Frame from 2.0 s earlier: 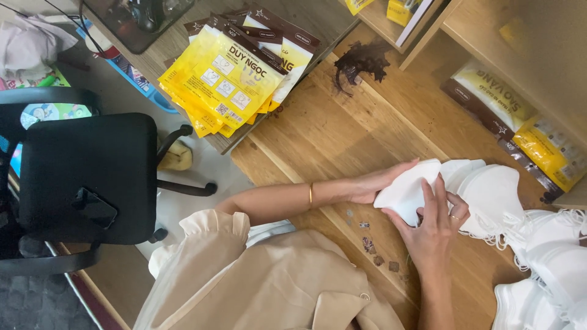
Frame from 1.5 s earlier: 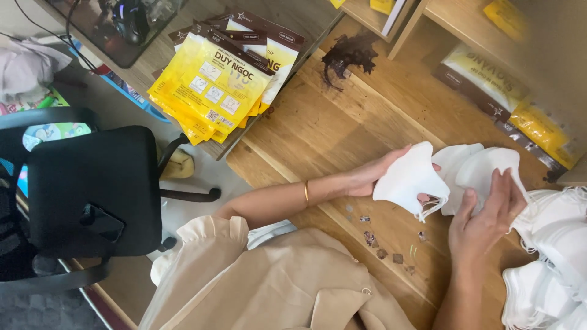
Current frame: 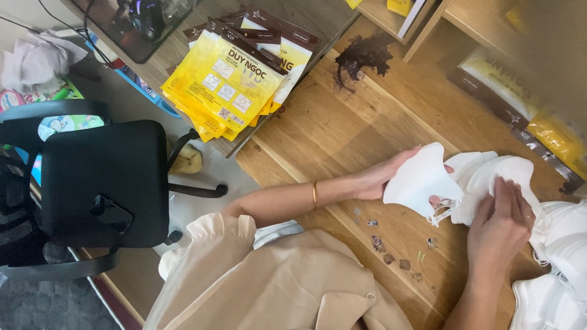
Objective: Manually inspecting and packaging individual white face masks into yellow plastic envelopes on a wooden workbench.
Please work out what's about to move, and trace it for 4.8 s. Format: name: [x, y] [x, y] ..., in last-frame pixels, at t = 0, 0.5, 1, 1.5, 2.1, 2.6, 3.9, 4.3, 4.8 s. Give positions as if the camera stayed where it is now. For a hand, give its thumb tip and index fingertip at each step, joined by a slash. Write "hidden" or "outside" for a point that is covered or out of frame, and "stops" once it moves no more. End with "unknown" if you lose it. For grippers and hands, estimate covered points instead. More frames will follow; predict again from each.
white face mask: [500, 180] [500, 180] [501, 180] [511, 180] [419, 176] [414, 175] [413, 186] stops
right hand: [496, 197]/[499, 178] [518, 215]/[513, 183] [515, 204]/[518, 180] [506, 214]/[513, 181] [436, 199]/[423, 176] [406, 197]/[416, 177] [391, 204]/[437, 178] [389, 204]/[438, 176] [393, 204]/[431, 179]

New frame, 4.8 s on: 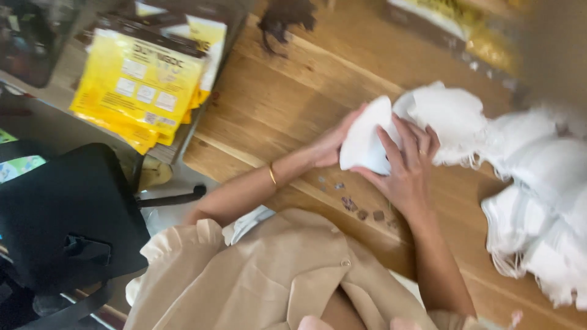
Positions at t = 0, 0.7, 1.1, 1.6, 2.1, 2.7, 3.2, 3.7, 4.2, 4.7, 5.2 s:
stack of white face masks: [367, 139] [375, 134] [370, 127] [375, 144] [379, 149] [379, 137] [374, 137] [370, 135] [370, 135] [369, 139] [373, 133]
white face mask: [368, 138] [375, 134] [370, 127] [375, 144] [379, 149] hidden hidden hidden hidden hidden hidden
white face mask: [449, 116] [449, 116] [449, 116] [439, 112] [482, 130] [383, 133] [375, 134] [370, 133] [370, 133] [364, 136] [368, 130]
left hand: [371, 105]/[389, 121] [373, 117]/[387, 117] [369, 109]/[392, 105] [372, 121]/[397, 125] [372, 117]/[393, 126] [372, 105]/[397, 110] [367, 113]/[393, 116] [366, 111]/[391, 118] [368, 111]/[391, 116] [375, 130]/[385, 129] [377, 116]/[394, 120]
right hand: [349, 165]/[378, 130] [363, 168]/[400, 123] [442, 123]/[485, 112] [437, 131]/[447, 122] [493, 145]/[496, 132] [408, 152]/[384, 152] [371, 170]/[373, 145] [365, 160]/[362, 151] [347, 166]/[380, 152] [345, 170]/[381, 150] [431, 129]/[457, 113]

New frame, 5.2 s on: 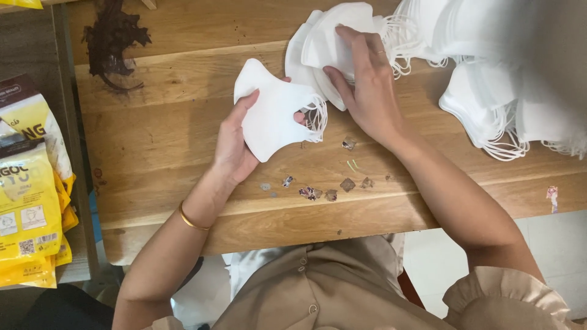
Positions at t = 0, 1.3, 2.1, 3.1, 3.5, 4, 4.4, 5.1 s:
stack of white face masks: [272, 110] [280, 116] [266, 113] [276, 119] [279, 128] [280, 111] [280, 115] [282, 117]
white face mask: [335, 39] [337, 46] [278, 104] [286, 114] [296, 117] [296, 101] [297, 104] [299, 106]
left hand: [258, 90]/[288, 82] [244, 86]/[293, 81] [236, 83]/[275, 75] [250, 90]/[284, 82] [267, 93]/[295, 84] [253, 83]/[287, 69] [257, 87]/[289, 77] [258, 88]/[289, 80]
right hand: [330, 66]/[341, 32] [360, 48]/[346, 27] [289, 119]/[262, 118] [274, 162]/[270, 100] [277, 158]/[272, 103] [332, 65]/[330, 26] [329, 63]/[326, 39] [325, 67]/[332, 55]

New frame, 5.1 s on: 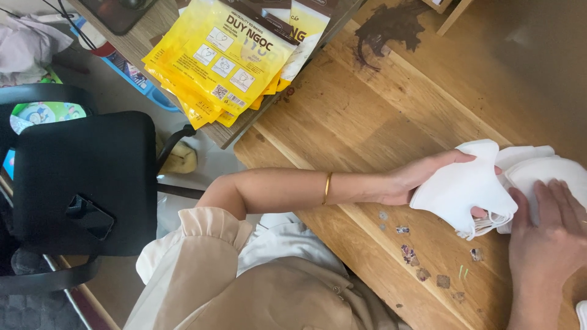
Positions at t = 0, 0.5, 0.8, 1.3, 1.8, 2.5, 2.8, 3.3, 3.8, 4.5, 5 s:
stack of white face masks: [460, 189] [461, 189] [461, 190] [461, 190] [460, 190] [459, 190] [460, 190] [460, 191] [460, 187] [471, 185] [478, 186]
white face mask: [460, 189] [461, 189] [461, 190] [461, 190] [460, 190] [459, 190] [460, 190] [460, 191] [460, 187] [471, 185] [478, 186]
white face mask: [545, 179] [547, 179] [551, 179] [551, 181] [550, 184] [551, 185] [550, 184] [549, 182] [550, 187] [551, 189] outside
left hand: [473, 155]/[499, 172] [475, 158]/[501, 175] [475, 158]/[500, 176] [474, 159]/[501, 176] [474, 159]/[500, 176] [474, 159]/[499, 176] [473, 159]/[498, 176] [474, 160]/[499, 177] [467, 147]/[497, 171] [477, 150]/[503, 175] [482, 145]/[513, 175]
right hand: [519, 187]/[538, 185] [520, 187]/[539, 183] [529, 191]/[547, 182] [551, 196]/[554, 182] [579, 208]/[585, 172] [572, 201]/[564, 203] [575, 202]/[555, 214] [552, 203]/[562, 185] [582, 200]/[575, 197] outside outside

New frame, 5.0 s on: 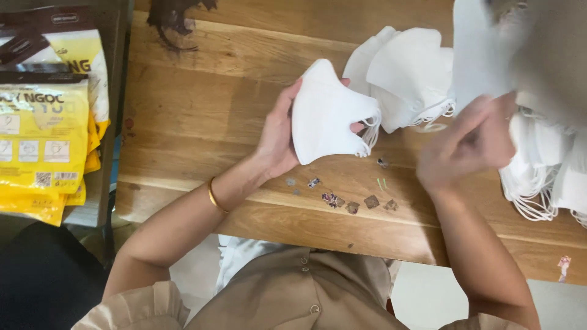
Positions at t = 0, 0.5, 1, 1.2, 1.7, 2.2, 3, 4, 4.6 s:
stack of white face masks: [329, 114] [318, 114] [322, 126] [320, 127] [326, 121] [334, 107] [323, 109] [324, 118] [328, 116]
white face mask: [479, 55] [322, 108] [322, 124] [320, 124] [326, 119] [334, 105] [324, 107] [325, 117] [329, 115]
left hand: [303, 77]/[353, 83] [304, 76]/[339, 86] [328, 99]/[346, 98] [326, 99]/[345, 100] [325, 98]/[346, 97] [314, 97]/[341, 91] [301, 89]/[333, 76] [310, 94]/[343, 82] [297, 81]/[335, 78]
right hand: [490, 105]/[466, 139] [321, 155]/[315, 139] [314, 159]/[329, 116] [310, 163]/[323, 109] [313, 159]/[329, 109] [368, 106]/[384, 79] [426, 90]/[428, 81] [407, 77]/[404, 54] [406, 87]/[394, 63]

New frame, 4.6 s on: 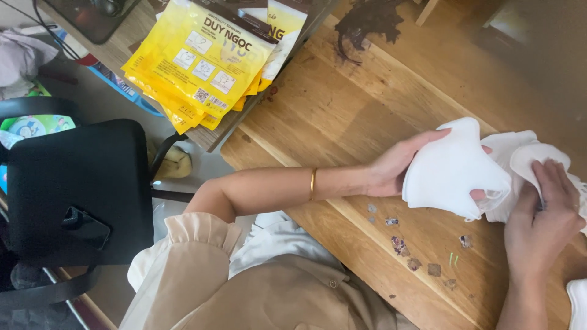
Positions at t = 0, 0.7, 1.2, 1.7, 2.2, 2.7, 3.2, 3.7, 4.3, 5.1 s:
stack of white face masks: [452, 172] [450, 173] [450, 177] [443, 173] [445, 170] [450, 170] [450, 169] [452, 171] [449, 186] [439, 194]
white face mask: [541, 167] [543, 177] [545, 188] [455, 176] [462, 170] [504, 173] [501, 172] [522, 181] [522, 196] [511, 209]
left hand: [449, 130]/[476, 145] [460, 128]/[482, 140] [452, 131]/[485, 152] [451, 130]/[478, 149] [450, 130]/[477, 145] [451, 133]/[479, 147] [450, 133]/[482, 153] [456, 137]/[490, 154] [466, 177]/[471, 182] [463, 217]/[464, 200]

